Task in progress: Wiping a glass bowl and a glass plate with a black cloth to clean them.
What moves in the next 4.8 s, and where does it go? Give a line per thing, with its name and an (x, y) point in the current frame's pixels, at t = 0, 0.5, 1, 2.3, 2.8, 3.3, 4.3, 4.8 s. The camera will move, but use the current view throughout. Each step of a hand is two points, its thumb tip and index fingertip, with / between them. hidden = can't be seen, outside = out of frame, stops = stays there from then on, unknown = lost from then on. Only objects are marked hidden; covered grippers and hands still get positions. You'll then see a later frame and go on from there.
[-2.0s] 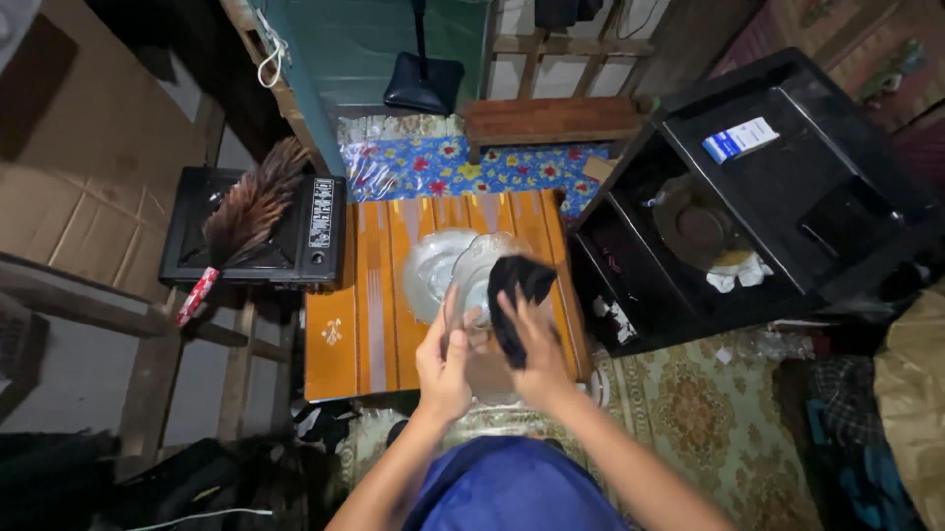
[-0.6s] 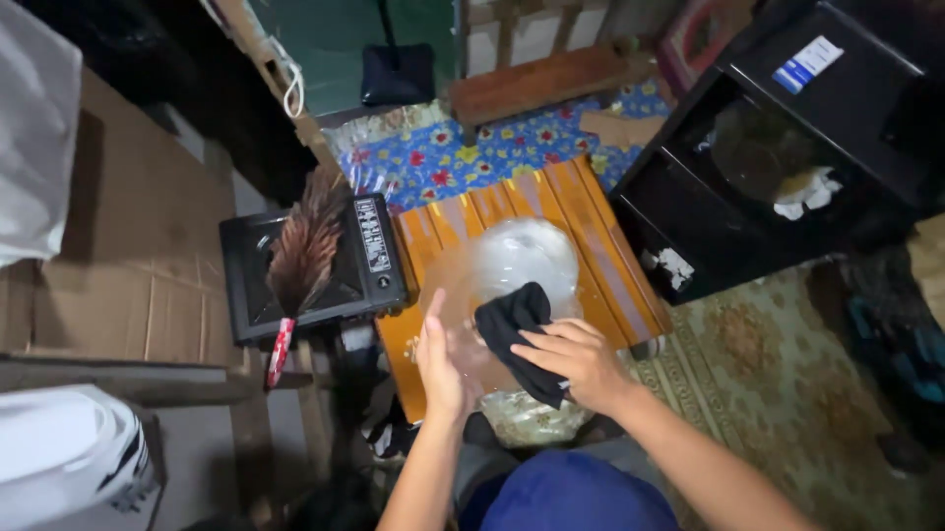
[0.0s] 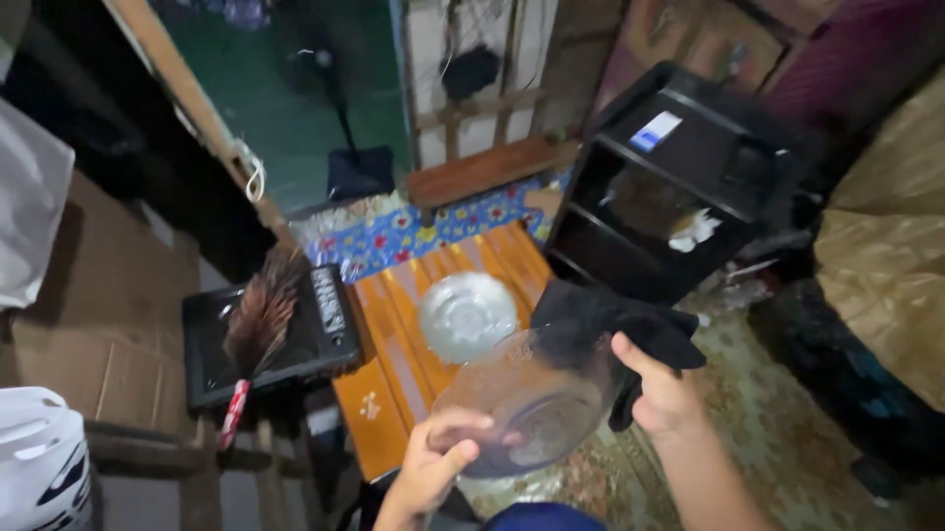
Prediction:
black cloth: (617, 336) (646, 425) (720, 482) (669, 359) (674, 370) (667, 370) (732, 394) (763, 391)
clear scalloped glass plate: (524, 406) (629, 428) (716, 487) (619, 280) (624, 221) (613, 241) hidden hidden
left hand: (481, 452)/(490, 428) (621, 459)/(631, 445) (740, 528)/outside (608, 324)/(634, 306) (621, 232)/(624, 235) (613, 236)/(615, 236) (613, 253)/(604, 249) (707, 342)/(686, 317)
right hand: (608, 351)/(601, 321) (639, 510)/(657, 443) (735, 526)/(736, 481) (689, 337)/(668, 333) (711, 359)/(688, 356) (706, 361)/(682, 357) (769, 394)/(743, 383) (826, 382)/(783, 368)

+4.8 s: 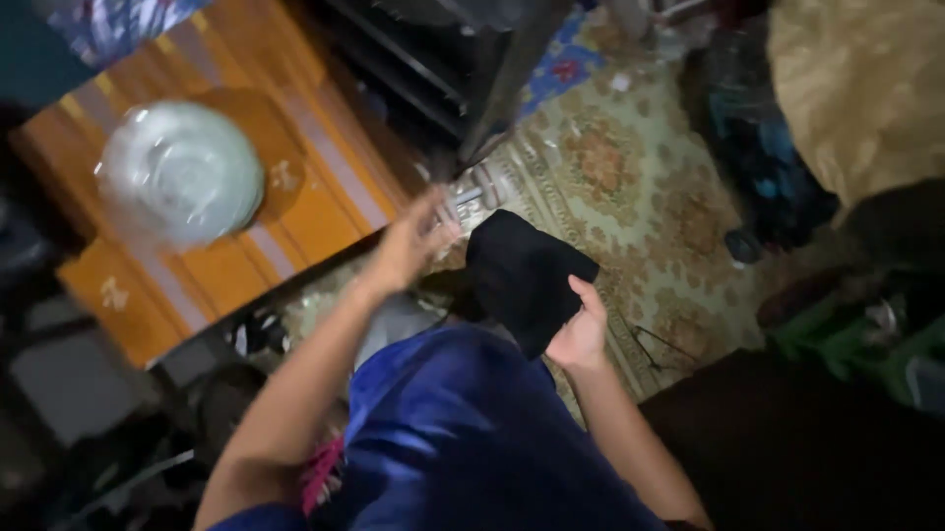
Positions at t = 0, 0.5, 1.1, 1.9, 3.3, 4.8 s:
black cloth: (526, 277) (470, 296) (356, 165) (210, 182) (372, 386) (115, 346)
clear scalloped glass plate: (182, 173) (182, 173) (182, 173) (202, 177) (321, 430) outside
left hand: (457, 230)/(446, 190) (396, 291)/(384, 277) (182, 258)/(181, 264) (190, 226)/(203, 244) (275, 450)/(282, 362) outside
right hand: (573, 278)/(540, 257) (485, 289)/(468, 285) (340, 179)/(350, 146) (282, 189)/(286, 173) (340, 425)/(331, 383) (130, 367)/(84, 320)

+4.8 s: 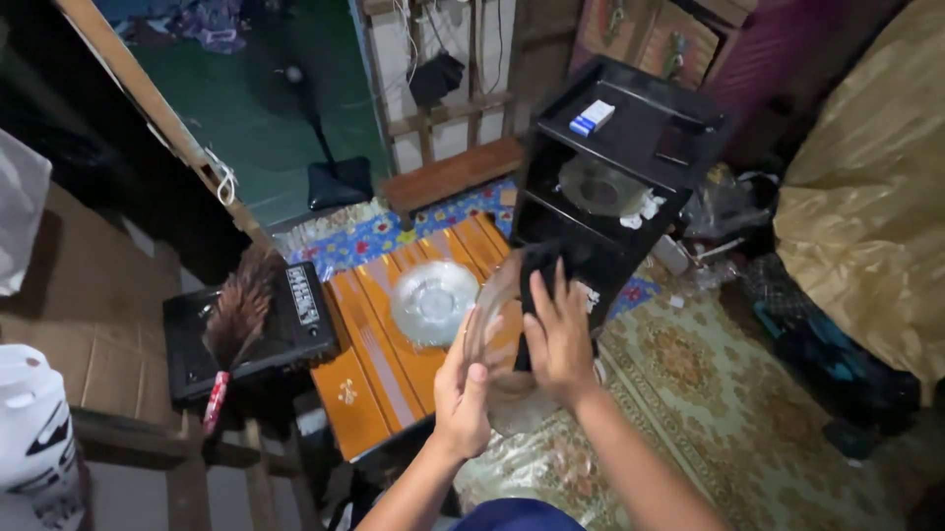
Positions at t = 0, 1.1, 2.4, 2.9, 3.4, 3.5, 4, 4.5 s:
black cloth: (540, 295) (459, 250) (559, 233) (505, 294) (561, 279) (585, 242) (523, 271) (597, 253)
clear scalloped glass plate: (517, 339) (443, 252) (590, 281) (499, 287) (501, 317) (505, 312) (518, 274) (569, 285)
left hand: (481, 364)/(476, 306) (395, 281)/(400, 244) (555, 286)/(538, 256) (444, 277)/(445, 258) (452, 351)/(461, 350) (446, 343)/(462, 333) (482, 285)/(504, 280) (559, 284)/(570, 298)
right hand: (526, 320)/(535, 275) (448, 297)/(454, 252) (550, 280)/(551, 230) (538, 341)/(505, 304) (567, 294)/(562, 269) (610, 254)/(594, 241) (519, 312)/(527, 264) (595, 265)/(599, 222)

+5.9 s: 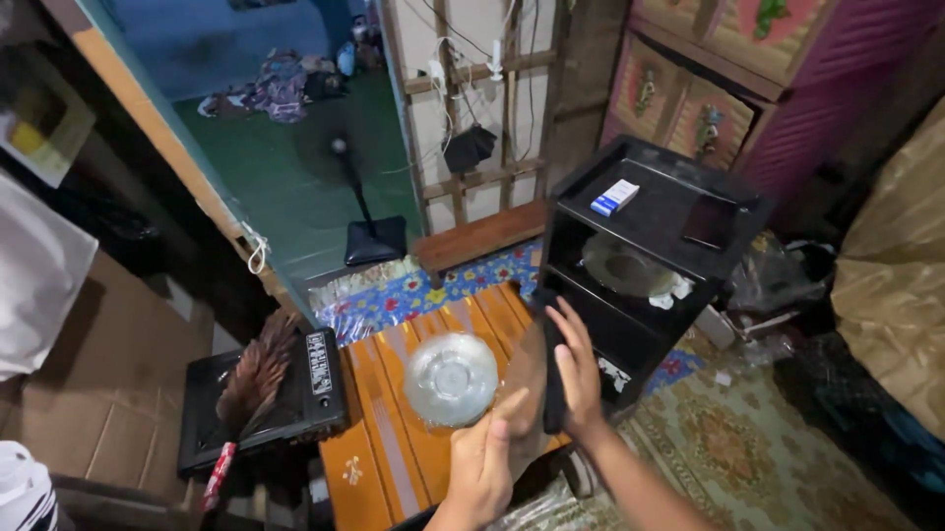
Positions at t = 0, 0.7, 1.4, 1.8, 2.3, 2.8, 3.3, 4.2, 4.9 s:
black cloth: (552, 361) (443, 399) (509, 360) (509, 408) (554, 469) (589, 460) (573, 439) (580, 408) (573, 438)
clear scalloped glass plate: (529, 391) (465, 372) (466, 382) (476, 424) (539, 419) (547, 440) (542, 432) (559, 416) (559, 395)
left hand: (505, 422)/(523, 400) (424, 422)/(448, 429) (424, 421)/(465, 383) (454, 461)/(483, 408) (492, 482)/(522, 440) (495, 493)/(533, 437) (505, 466)/(534, 428) (540, 446)/(554, 429) (548, 440)/(555, 414)
right hand: (560, 348)/(550, 312) (444, 451)/(442, 421) (502, 383)/(495, 322) (493, 465)/(491, 410) (533, 517)/(542, 470) (596, 496)/(624, 420) (584, 453)/(601, 389) (588, 414)/(587, 363) (595, 422)/(558, 400)

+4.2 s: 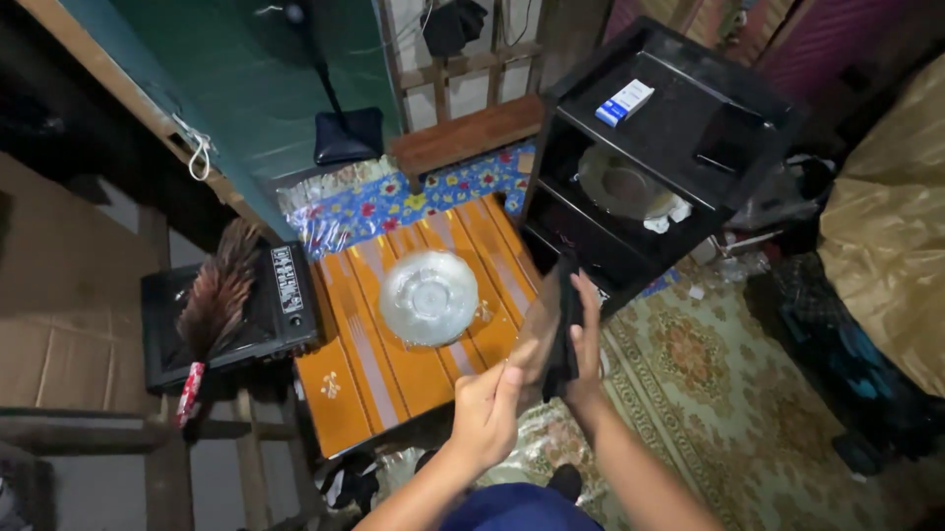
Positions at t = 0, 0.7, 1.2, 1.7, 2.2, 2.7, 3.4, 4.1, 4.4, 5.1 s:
black cloth: (563, 327) (552, 351) (593, 367) (599, 324) (548, 290) (517, 331) (533, 275) (485, 320) (499, 329) (515, 281)
clear scalloped glass plate: (540, 336) (541, 315) (543, 335) (536, 323) (566, 336) (525, 305) (520, 336) (498, 303) (508, 299) (544, 337)
left hand: (519, 368)/(534, 348) (527, 363)/(536, 335) (504, 369)/(484, 315) (475, 327)/(487, 287) (514, 339)/(522, 297) (477, 323)/(476, 278) (488, 337)/(486, 295) (453, 320)/(449, 280) (455, 325)/(447, 281) (488, 337)/(482, 298)
right hand: (571, 335)/(573, 278) (577, 336)/(539, 312) (602, 336)/(580, 325) (579, 345)/(599, 297) (518, 348)/(534, 287) (504, 380)/(503, 319) (494, 329)/(517, 263) (498, 365)/(483, 307) (494, 388)/(483, 321) (504, 338)/(494, 280)

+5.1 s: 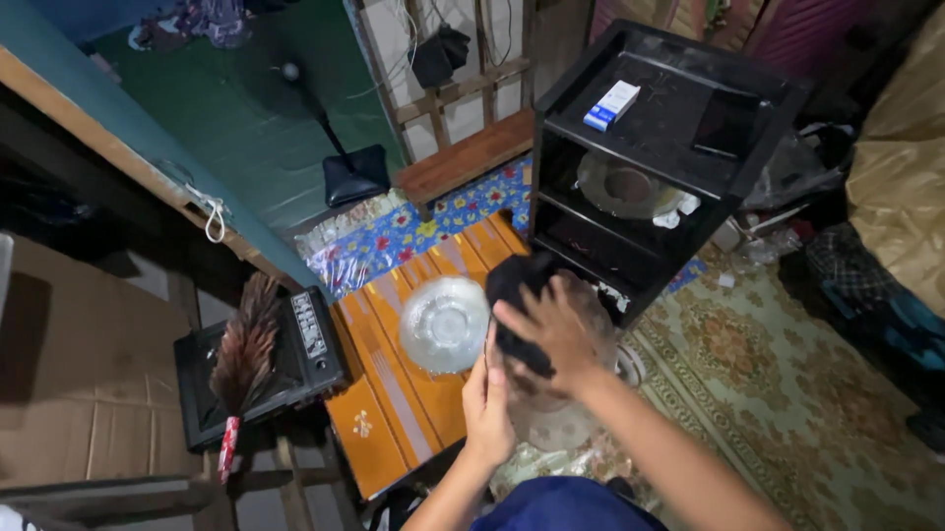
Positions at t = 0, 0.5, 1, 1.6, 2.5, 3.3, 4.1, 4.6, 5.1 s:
black cloth: (520, 307) (511, 332) (516, 349) (520, 331) (493, 375) (684, 346) (559, 388) (511, 404) (520, 416)
clear scalloped glass plate: (554, 361) (547, 351) (542, 351) (546, 368) (485, 354) (601, 384) (575, 389) (547, 403) (530, 410)
left hand: (497, 368)/(488, 328) (487, 372)/(488, 332) (499, 385)/(481, 334) (501, 394)/(486, 342) (438, 365)/(429, 333) (538, 401)/(552, 389) (528, 386)/(526, 368) (564, 410)/(531, 360) (558, 428)/(550, 386)
right hand: (515, 365)/(498, 309) (516, 404)/(492, 343) (517, 419)/(503, 361) (508, 386)/(501, 323) (499, 441)/(478, 386) (696, 348)/(693, 341) (632, 373)/(632, 353) (600, 399)/(583, 407) (609, 394)/(584, 421)

